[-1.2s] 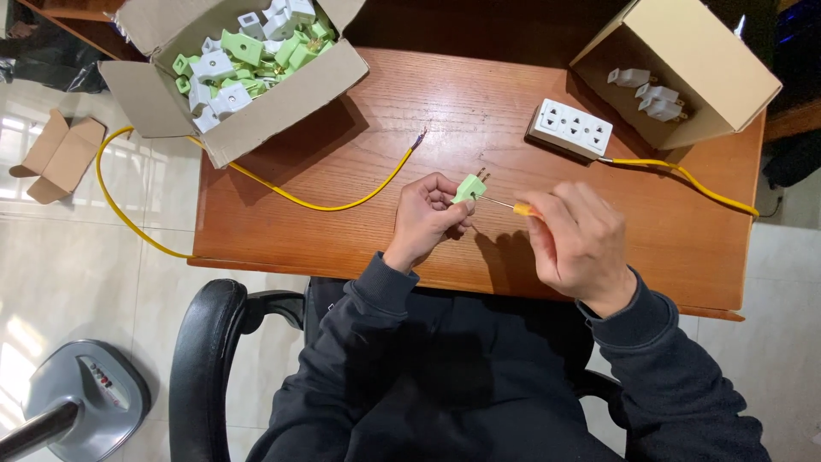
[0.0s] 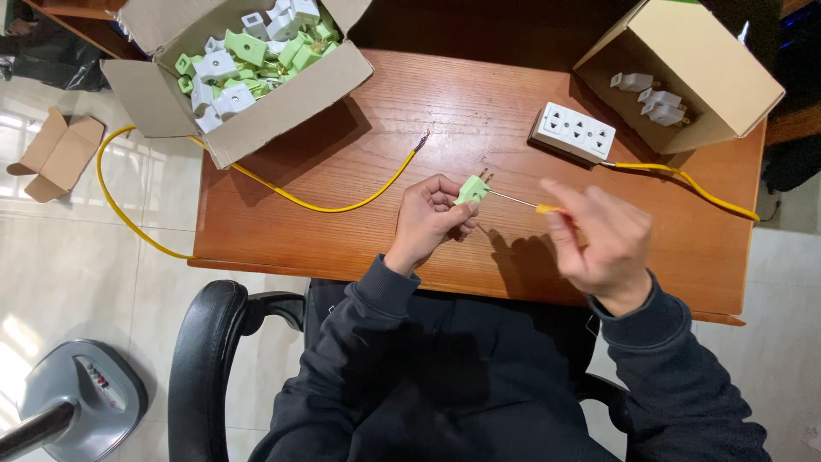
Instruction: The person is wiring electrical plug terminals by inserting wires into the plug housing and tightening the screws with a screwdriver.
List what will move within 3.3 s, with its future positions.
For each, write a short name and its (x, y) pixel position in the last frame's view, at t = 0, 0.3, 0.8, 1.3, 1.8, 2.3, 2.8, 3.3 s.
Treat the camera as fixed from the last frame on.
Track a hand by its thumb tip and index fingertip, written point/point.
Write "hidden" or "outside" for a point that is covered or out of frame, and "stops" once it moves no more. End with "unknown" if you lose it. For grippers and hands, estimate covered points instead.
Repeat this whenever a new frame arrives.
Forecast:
yellow-handled screwdriver: (541, 208) (536, 179) (524, 165) stops
green plug body with metal prongs: (472, 190) (464, 179) (474, 182) (488, 198) (487, 192) (484, 192) (479, 190) (476, 191)
green plug cover: (473, 190) (464, 179) (474, 182) (491, 198) (490, 192) (487, 192) (485, 190) (501, 185)
left hand: (476, 208)/(469, 197) (466, 193)/(460, 187) (481, 196)/(474, 190) (481, 193)/(484, 198) (479, 188)/(489, 190) (478, 188)/(491, 182) (472, 188)/(490, 179) (469, 188)/(488, 179)
right hand: (549, 217)/(542, 192) (543, 188)/(545, 178) (485, 221)/(488, 175) (488, 215)/(494, 179) (484, 209)/(494, 175) (483, 209)/(490, 175) (474, 209)/(485, 172) (490, 208)/(503, 165)

